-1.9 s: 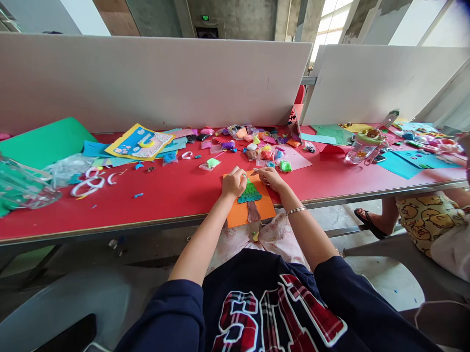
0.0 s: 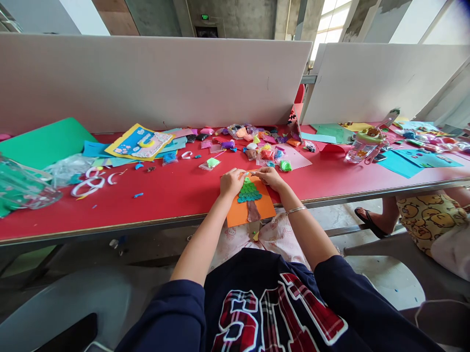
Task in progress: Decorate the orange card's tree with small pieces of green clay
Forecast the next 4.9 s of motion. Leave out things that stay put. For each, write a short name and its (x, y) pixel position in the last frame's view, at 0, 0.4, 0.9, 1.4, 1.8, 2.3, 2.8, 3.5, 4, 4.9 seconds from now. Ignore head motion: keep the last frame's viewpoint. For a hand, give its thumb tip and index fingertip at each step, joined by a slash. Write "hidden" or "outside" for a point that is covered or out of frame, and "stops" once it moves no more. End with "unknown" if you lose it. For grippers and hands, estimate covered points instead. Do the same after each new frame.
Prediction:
left hand: (245, 173)/(245, 172) (245, 172)/(244, 175) (246, 174)/(247, 173) (245, 175)/(247, 174) (246, 174)/(246, 174) (244, 173)/(245, 171) (245, 180)/(245, 179) (248, 182)/(248, 182) (245, 176)/(245, 181) (245, 176)/(245, 181)

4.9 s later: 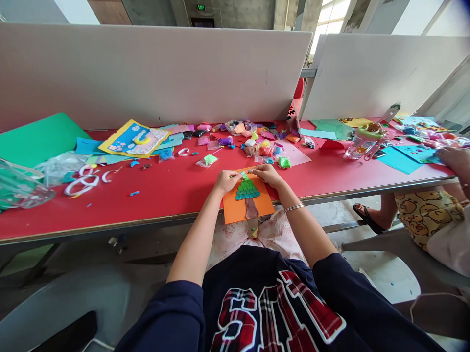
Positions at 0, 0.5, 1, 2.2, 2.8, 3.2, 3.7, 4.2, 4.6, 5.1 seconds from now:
left hand: (243, 174)/(243, 179) (242, 174)/(242, 177) (241, 174)/(242, 177) (237, 181)/(244, 181) stops
right hand: (247, 170)/(256, 176) (247, 170)/(256, 177) (249, 180)/(247, 181) (251, 177)/(249, 180) stops

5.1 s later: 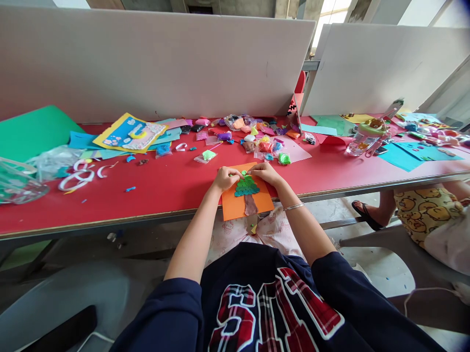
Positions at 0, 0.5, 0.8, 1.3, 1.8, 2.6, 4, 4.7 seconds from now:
left hand: (237, 177)/(243, 180) (233, 169)/(237, 162) (236, 166)/(239, 166) (239, 166)/(239, 166) (252, 173)/(249, 175) (249, 169)/(247, 174) (242, 168)/(243, 166) (244, 170)/(242, 171)
right hand: (250, 172)/(249, 177) (252, 167)/(252, 173) (259, 171)/(259, 165) (250, 161)/(253, 165) (246, 165)/(243, 168) (246, 163)/(253, 175) (249, 165)/(259, 169) (250, 166)/(258, 170)

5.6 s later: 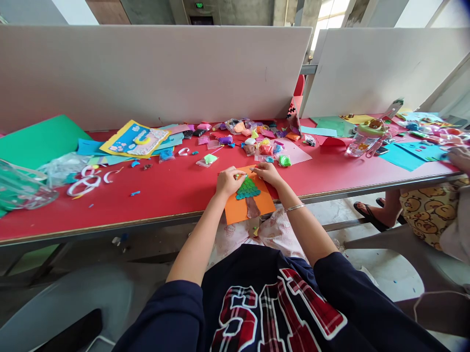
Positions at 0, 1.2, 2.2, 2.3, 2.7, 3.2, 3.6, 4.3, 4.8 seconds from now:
left hand: (245, 174)/(245, 175) (251, 188)/(253, 184) (253, 187)/(253, 186) (253, 186)/(253, 186) (253, 187)/(254, 183) (253, 180)/(252, 184) (238, 185)/(243, 183) (238, 189)/(245, 186) (238, 191)/(245, 190)

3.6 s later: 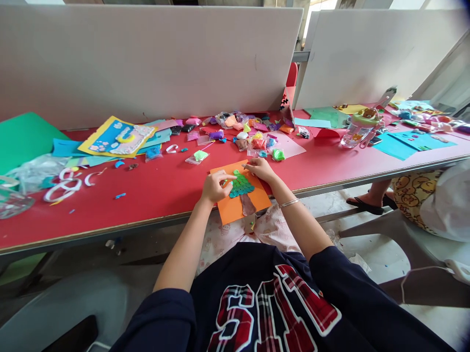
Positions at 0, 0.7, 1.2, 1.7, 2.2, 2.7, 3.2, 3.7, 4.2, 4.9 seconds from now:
left hand: (231, 182)/(237, 180) (232, 186)/(239, 183) (231, 188)/(239, 187) (231, 189)/(239, 187) (231, 188)/(238, 187) (231, 189)/(239, 187) (243, 169)/(241, 169) (241, 168)/(239, 173) (235, 166)/(236, 165) (241, 170)/(240, 173)

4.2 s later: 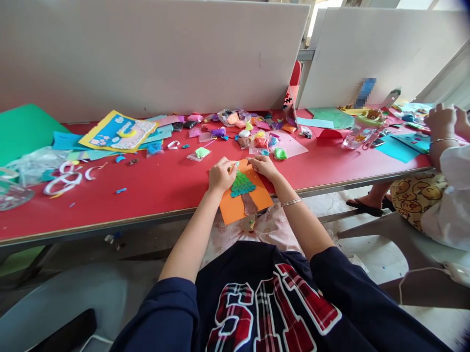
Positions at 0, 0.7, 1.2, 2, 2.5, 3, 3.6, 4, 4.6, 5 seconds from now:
left hand: (236, 164)/(237, 163) (242, 168)/(241, 171) (237, 164)/(239, 162) (241, 166)/(239, 168) (239, 175)/(238, 179) (241, 190)/(239, 187) stops

